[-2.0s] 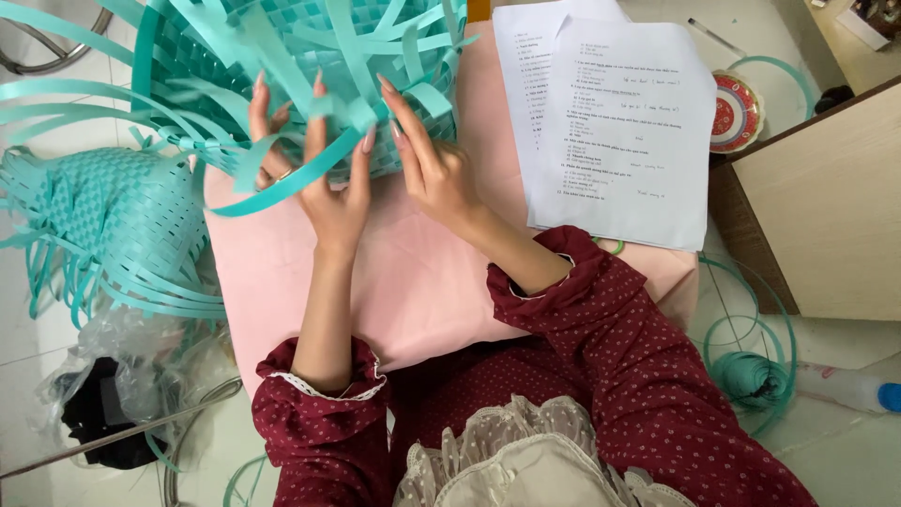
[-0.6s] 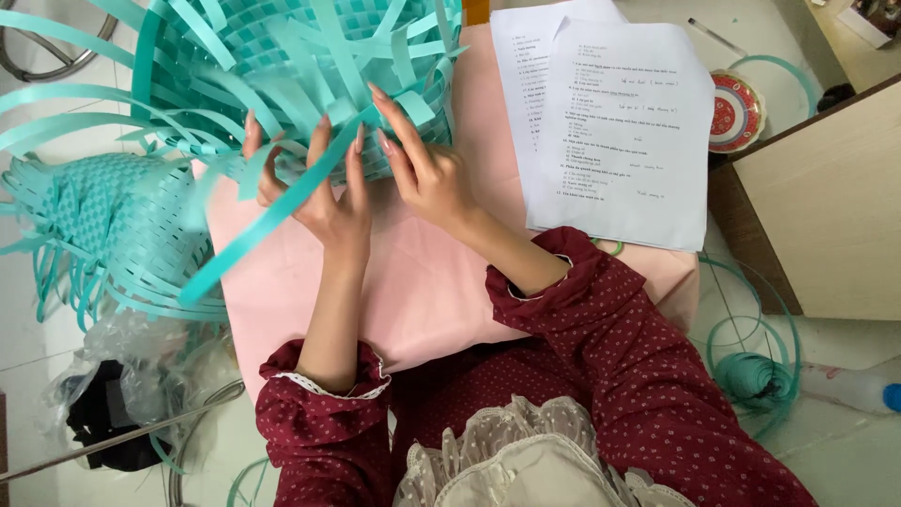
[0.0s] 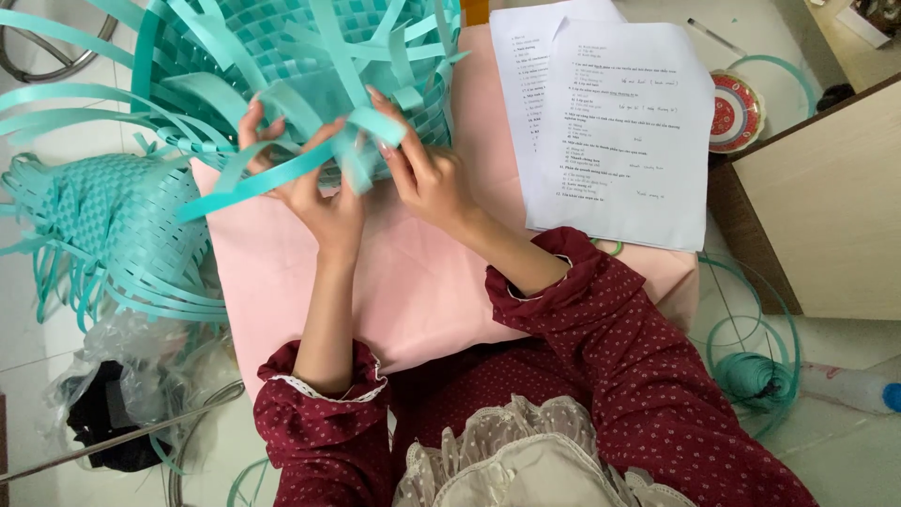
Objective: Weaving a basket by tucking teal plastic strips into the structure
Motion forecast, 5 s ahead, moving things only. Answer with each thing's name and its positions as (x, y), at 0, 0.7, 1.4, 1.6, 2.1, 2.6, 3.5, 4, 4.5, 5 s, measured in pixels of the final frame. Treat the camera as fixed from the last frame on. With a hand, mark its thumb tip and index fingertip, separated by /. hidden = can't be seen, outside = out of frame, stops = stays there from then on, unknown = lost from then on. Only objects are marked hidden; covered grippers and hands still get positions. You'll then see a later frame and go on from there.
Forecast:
long dark teal plastic strip: (268, 179) (248, 181) (274, 172) (268, 167) (271, 175) (276, 202) (203, 199) (191, 135) (196, 115) (239, 83)
left hand: (352, 131)/(338, 116) (343, 134)/(329, 133) (358, 124)/(311, 88) (361, 128)/(332, 127) (366, 139)/(354, 117) (358, 112)/(357, 121) (359, 133)/(359, 116) (352, 138)/(329, 122) (339, 155)/(335, 134) (319, 165)/(338, 147)
right hand: (392, 142)/(380, 104) (369, 172)/(347, 137) (391, 165)/(378, 147) (396, 160)/(387, 142) (377, 143)/(364, 113) (345, 181)/(337, 144) (384, 131)/(382, 109) (365, 142)/(377, 119) (356, 153)/(371, 140) (346, 162)/(357, 157)

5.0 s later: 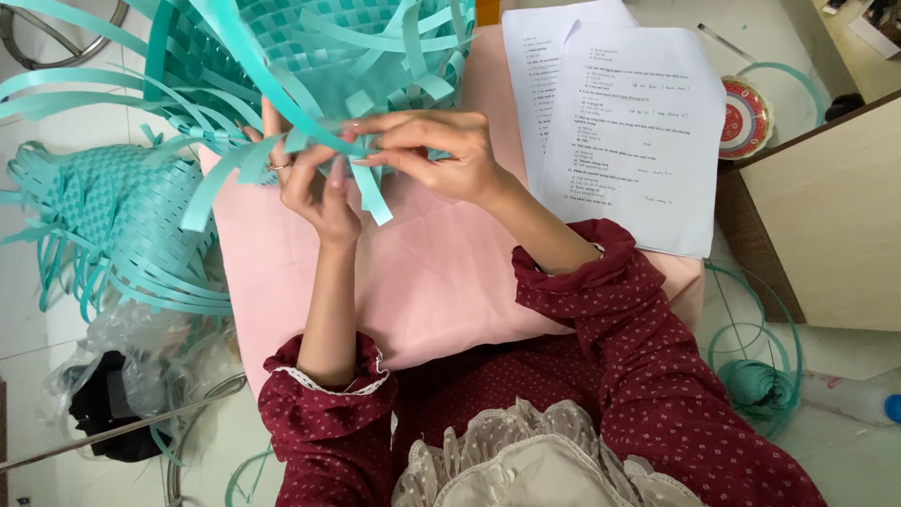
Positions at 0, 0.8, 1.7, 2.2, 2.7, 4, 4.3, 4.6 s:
long dark teal plastic strip: (260, 77) (190, 171) (185, 217) (192, 182) (207, 215) (246, 264) (241, 272) (245, 276)
left hand: (334, 162)/(353, 144) (350, 160)/(351, 123) (346, 150)/(356, 129) (291, 133)/(325, 121) (295, 134)/(310, 125) (293, 139)/(293, 110) (294, 139)/(294, 112) (306, 143)/(304, 115)
right hand: (363, 160)/(375, 155) (347, 149)/(377, 138) (374, 159)/(370, 166) (372, 167)/(376, 166) (386, 138)/(416, 111) (375, 145)/(384, 117) (372, 145)/(390, 93) (372, 136)/(378, 91)

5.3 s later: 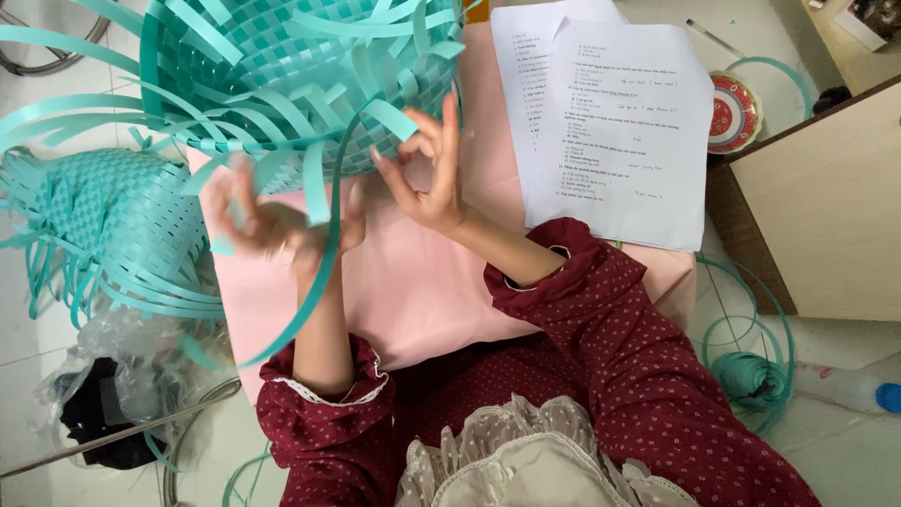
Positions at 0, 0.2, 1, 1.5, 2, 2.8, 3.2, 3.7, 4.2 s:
long dark teal plastic strip: (324, 275) (286, 290) (338, 291) (312, 312) (255, 271) (228, 256) (229, 279) (228, 287) (259, 350)
left hand: (357, 191)/(230, 193) (319, 251)/(199, 374) (359, 239)/(331, 156) (362, 194)/(301, 139) (309, 147)/(286, 148) (256, 88)/(237, 97) (253, 114)/(248, 139) (262, 144)/(188, 172) (318, 177)/(278, 166)
right hand: (380, 160)/(437, 109) (374, 167)/(390, 141) (359, 186)/(351, 165) (375, 189)/(350, 171) (346, 169)/(329, 153) (292, 110)/(326, 130) (275, 85)/(237, 100) (282, 104)/(287, 121) (300, 142)/(318, 158)

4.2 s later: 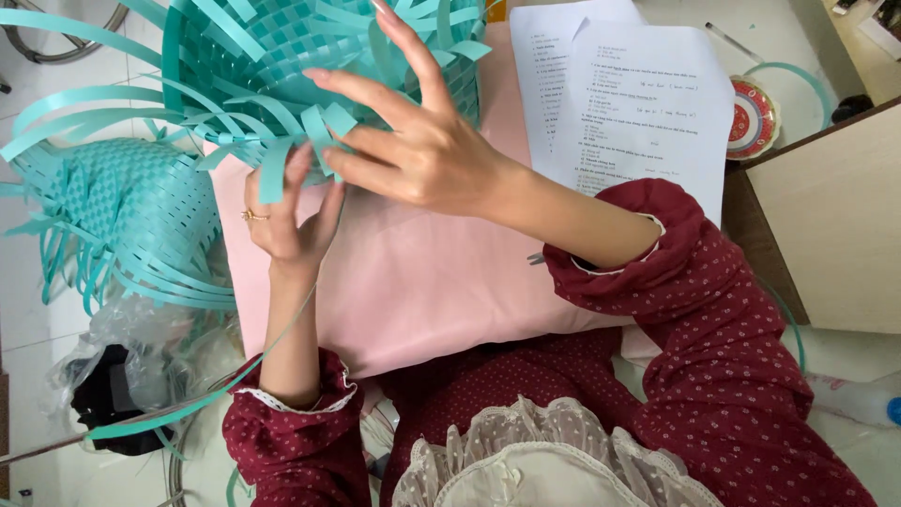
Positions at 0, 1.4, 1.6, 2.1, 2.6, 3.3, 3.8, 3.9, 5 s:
long dark teal plastic strip: (275, 342) (294, 308) (335, 334) (279, 294) (189, 172) (161, 112) (156, 109) (158, 111) (163, 111)
left hand: (336, 171)/(299, 160) (339, 174)/(343, 148) (330, 165)/(339, 152) (361, 193)/(365, 193) (348, 198)/(324, 197) (291, 141)/(288, 124) (314, 143)/(303, 116) (324, 142)/(303, 115) (333, 143)/(295, 125)
right hand: (326, 137)/(341, 153) (348, 224)/(342, 224) (363, 231)/(359, 230) (343, 183)/(330, 179) (334, 178)/(304, 138) (352, 134)/(324, 109) (362, 131)/(336, 101) (361, 133)/(339, 96) (359, 139)/(361, 99)

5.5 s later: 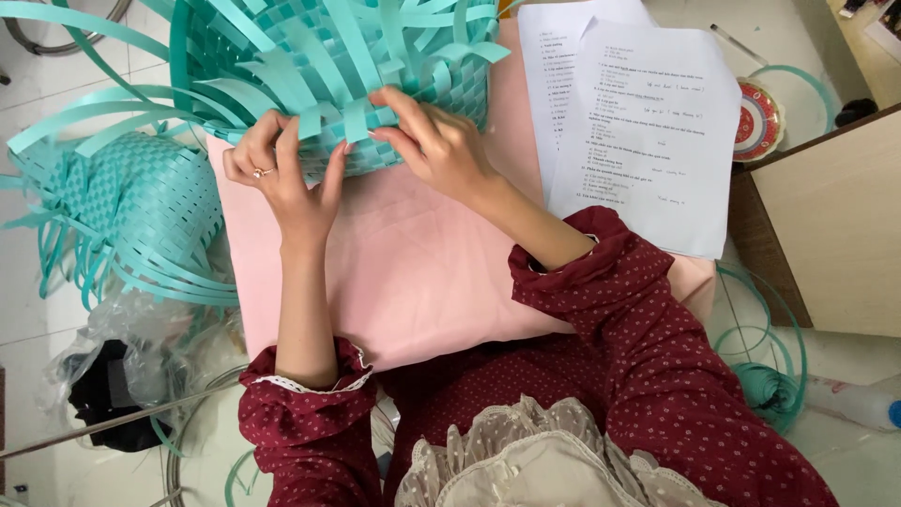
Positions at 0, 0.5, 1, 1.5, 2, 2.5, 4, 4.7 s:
long dark teal plastic strip: (169, 113) (169, 115) (182, 170) (217, 147) (240, 180) (240, 196) (357, 295) (440, 302)
left hand: (341, 140)/(305, 124) (303, 141)/(257, 141) (305, 133)/(282, 126) (312, 135)/(275, 109) (354, 162)/(327, 163) (371, 159)/(322, 98) (359, 253)/(334, 180) (342, 146)/(344, 97)
right hand: (377, 123)/(382, 97) (397, 120)/(386, 96) (408, 132)/(420, 117) (374, 173)/(371, 167) (389, 191)/(384, 180) (389, 190)/(391, 184) (383, 202)/(391, 186) (407, 188)/(400, 175)

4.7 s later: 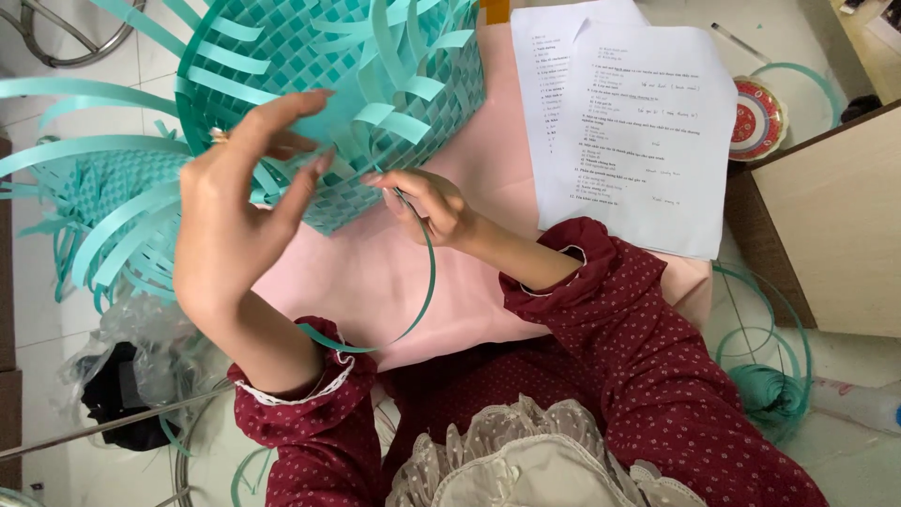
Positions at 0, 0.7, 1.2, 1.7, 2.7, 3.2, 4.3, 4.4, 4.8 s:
long dark teal plastic strip: (425, 303) (428, 305) (426, 305) (415, 297) (300, 281) (242, 185) (246, 235) stops
left hand: (320, 153)/(319, 106) (317, 112)/(318, 130) (328, 195)/(369, 132) (332, 168)/(361, 163) (374, 214)/(358, 199) (337, 206)/(285, 189) (293, 190)/(289, 190) stops
right hand: (392, 191)/(384, 179) (389, 193)/(382, 182) (384, 198)/(386, 182) (392, 202)/(388, 182) (357, 230)/(343, 181) (375, 197)/(338, 191) (394, 169)/(408, 150) (389, 157)/(407, 117) (389, 148)/(377, 114)

